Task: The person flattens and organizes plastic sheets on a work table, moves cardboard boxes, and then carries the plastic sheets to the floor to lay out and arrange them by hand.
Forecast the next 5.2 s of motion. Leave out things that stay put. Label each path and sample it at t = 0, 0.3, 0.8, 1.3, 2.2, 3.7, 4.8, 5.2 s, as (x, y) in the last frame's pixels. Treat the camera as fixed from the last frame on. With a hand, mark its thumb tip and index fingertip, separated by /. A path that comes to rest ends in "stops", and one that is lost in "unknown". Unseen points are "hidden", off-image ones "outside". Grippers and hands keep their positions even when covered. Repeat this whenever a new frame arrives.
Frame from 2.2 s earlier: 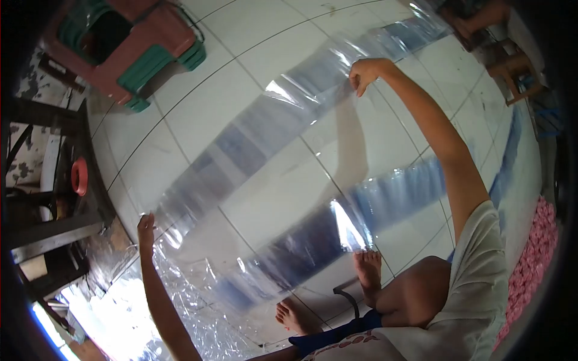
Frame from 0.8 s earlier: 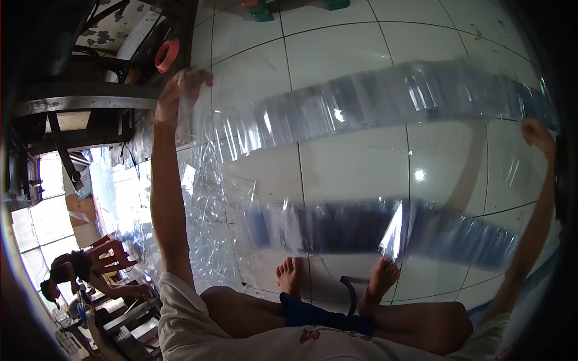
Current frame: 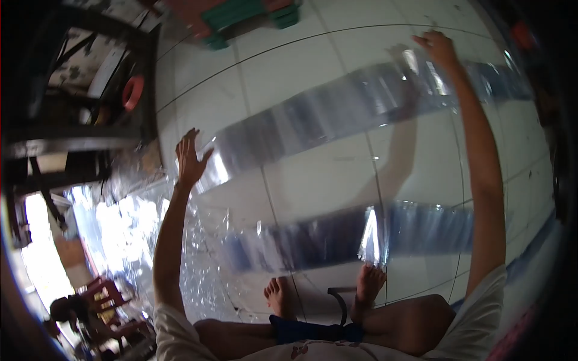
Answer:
stack of clear plastic sheets: (316, 116) (316, 116) (316, 116) (316, 116) (316, 116) (334, 123) (521, 161) outside
left hand: (216, 152)/(199, 130) (288, 163)/(288, 121) (294, 160)/(293, 120) (401, 175)/(372, 86) (253, 161)/(256, 173) (246, 120)/(249, 125) (481, 144)/(471, 111) outside/(458, 354)
right hand: (412, 38)/(426, 41) (442, 59)/(456, 58) (465, 131)/(473, 126) (402, 65)/(397, 36) (358, 95)/(360, 68) (374, 125)/(375, 94) unknown

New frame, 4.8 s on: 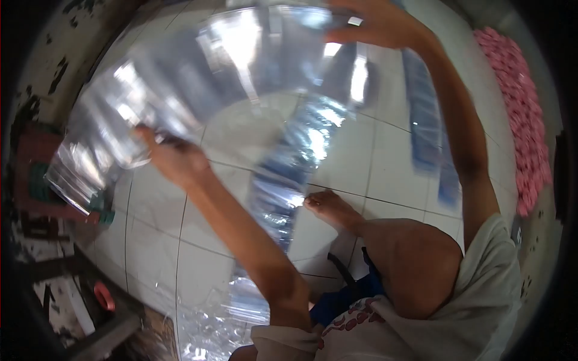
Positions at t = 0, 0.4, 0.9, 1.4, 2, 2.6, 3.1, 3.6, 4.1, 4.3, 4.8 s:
stack of clear plastic sheets: (212, 63) (477, 163) (431, 230) (401, 164) stops
stack of bluish plastic sheets: (278, 185) (278, 185) (278, 185) (278, 185) (274, 202) (228, 200) (211, 153) stops
long transparent plastic sheet: hidden hidden hidden hidden hidden hidden (170, 240) (139, 77) hidden hidden hidden
left hand: (140, 127)/(149, 115) (448, 138)/(436, 130) (414, 219)/(400, 217) (330, 240)/(310, 228) (256, 268)/(235, 267) (212, 279)/(199, 283) (152, 278)/(152, 280) (88, 111)/(105, 105) (167, 262)/(161, 262) (171, 231)/(157, 231) (192, 209)/(162, 204)
right hand: (335, 42)/(332, 13) (507, 226)/(511, 216) (436, 269)/(440, 264) (441, 249)/(445, 243) (315, 140)/(325, 148) (253, 148)/(263, 147) (233, 168)/(242, 163) outside/(153, 0) unknown

